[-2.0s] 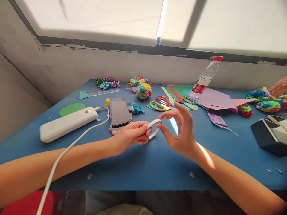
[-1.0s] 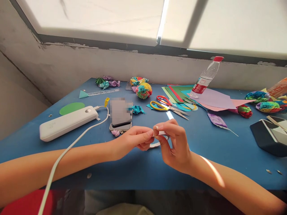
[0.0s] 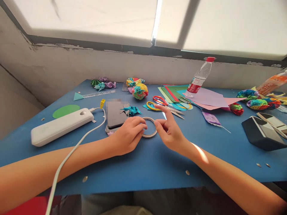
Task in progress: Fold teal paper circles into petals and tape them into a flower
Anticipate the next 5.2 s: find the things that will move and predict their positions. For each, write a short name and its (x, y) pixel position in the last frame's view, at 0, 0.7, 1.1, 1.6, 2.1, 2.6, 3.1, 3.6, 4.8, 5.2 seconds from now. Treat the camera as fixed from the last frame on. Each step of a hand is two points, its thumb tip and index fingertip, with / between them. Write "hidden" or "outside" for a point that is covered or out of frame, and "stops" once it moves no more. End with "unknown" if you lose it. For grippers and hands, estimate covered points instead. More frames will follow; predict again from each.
small white tape scrap: (154, 114) (143, 121) (142, 121) (133, 142) stops
left hand: (142, 130)/(148, 130) (143, 122)/(144, 123) (141, 120)/(141, 123) (142, 124)/(140, 130) (142, 130)/(141, 137) (145, 139)/(143, 147) (145, 141)/(142, 148) (144, 141)/(142, 148) (151, 191)/(145, 185) (153, 191)/(141, 183)
right hand: (154, 123)/(153, 108) (148, 129)/(144, 123) (150, 123)/(148, 116) (147, 127)/(148, 125) (149, 123)/(152, 129) (149, 123)/(154, 132) (151, 117)/(154, 124) (152, 117)/(150, 123) (192, 92)/(188, 106) (150, 124)/(159, 130)

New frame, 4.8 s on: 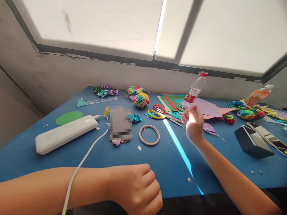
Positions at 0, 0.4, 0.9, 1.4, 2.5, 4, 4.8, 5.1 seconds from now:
left hand: (158, 199)/(152, 193) (160, 199)/(149, 191) (158, 198)/(147, 195) (157, 194)/(148, 194) (154, 194)/(147, 192) (154, 194)/(148, 188) (149, 152)/(143, 155) (150, 152)/(144, 156)
right hand: (192, 104)/(189, 116) (155, 132)/(163, 137) (152, 137)/(159, 142) (159, 124)/(162, 107) (136, 112)/(128, 110) (131, 112)/(131, 118) (132, 117)/(129, 118) (133, 112)/(133, 111)

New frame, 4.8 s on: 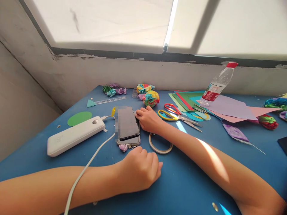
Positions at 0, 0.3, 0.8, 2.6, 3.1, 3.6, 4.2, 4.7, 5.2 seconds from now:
white tape roll: (161, 142) (161, 142) (161, 142) (161, 142) (161, 142) (161, 142) (159, 129) (157, 128) (157, 128)
right hand: (140, 119)/(137, 119) (141, 113)/(141, 111) (171, 114)/(171, 120) (186, 113)/(181, 106) (177, 117)/(172, 111) (171, 122)/(165, 117) (198, 110)/(198, 112) (201, 115)/(202, 114) (175, 120)/(176, 123)

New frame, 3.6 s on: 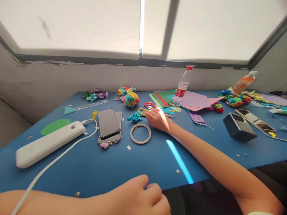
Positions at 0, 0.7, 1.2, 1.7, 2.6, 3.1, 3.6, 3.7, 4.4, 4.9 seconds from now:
white tape roll: (140, 134) (139, 124) (137, 124) (137, 124) (137, 124) (137, 124) (137, 124) (138, 128) (135, 142) (136, 143)
left hand: (157, 212)/(160, 214) (133, 130)/(135, 131) (138, 156)/(141, 151) (137, 188)/(140, 182) (138, 169)/(134, 175) (141, 154)/(146, 137) (140, 153)/(146, 139) (139, 152)/(145, 142) (140, 152)/(140, 157) (137, 151)/(139, 155)
right hand: (149, 117)/(144, 114) (170, 105)/(172, 107) (175, 109)/(175, 108) (151, 115)/(153, 118) (145, 118)/(142, 115) (147, 118)/(146, 119) (147, 117)/(150, 122) (147, 117)/(152, 123) (154, 121)/(153, 119) (168, 117)/(168, 118)

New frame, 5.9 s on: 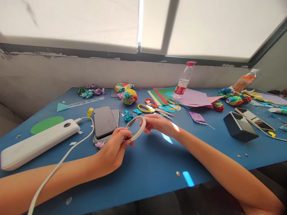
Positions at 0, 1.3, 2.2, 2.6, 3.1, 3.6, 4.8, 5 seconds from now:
white tape roll: (135, 129) (140, 132) (144, 136) (140, 131) (137, 128) (136, 129) (145, 144) (144, 140)
left hand: (127, 141)/(132, 142) (132, 148)/(135, 143) (130, 154)/(141, 156) (133, 140)/(135, 136) (132, 138)/(134, 141) (134, 137)/(134, 139) (133, 134)/(134, 138) (133, 132)/(132, 136)
right hand: (144, 120)/(143, 128) (144, 118)/(151, 129) (145, 127)/(146, 133) (149, 127)/(153, 128) (141, 128)/(142, 126) (142, 126)/(140, 123) (139, 128)/(139, 130) (143, 124)/(143, 127)

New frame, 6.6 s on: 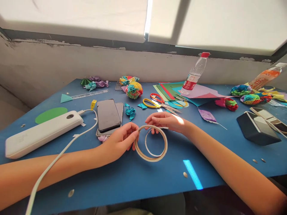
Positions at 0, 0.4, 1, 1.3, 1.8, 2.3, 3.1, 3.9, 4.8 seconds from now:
white tape roll: (151, 143) (151, 143) (151, 147) (152, 150) (150, 150) (150, 160) (146, 134) (141, 124) (138, 138)
left hand: (140, 131)/(140, 135) (140, 132)/(139, 135) (142, 134)/(141, 137) (144, 135)/(143, 140) (142, 134)/(140, 141) (145, 141)/(146, 148) (137, 125)/(136, 130) (131, 128)/(138, 124) (138, 134)/(131, 141)
right hand: (152, 120)/(147, 124) (148, 132)/(143, 135) (144, 136)/(144, 140) (144, 140)/(146, 140) (139, 141)/(142, 141) (142, 124)/(144, 127) (154, 106)/(148, 120) (149, 118)/(146, 120) (144, 126)/(138, 118)

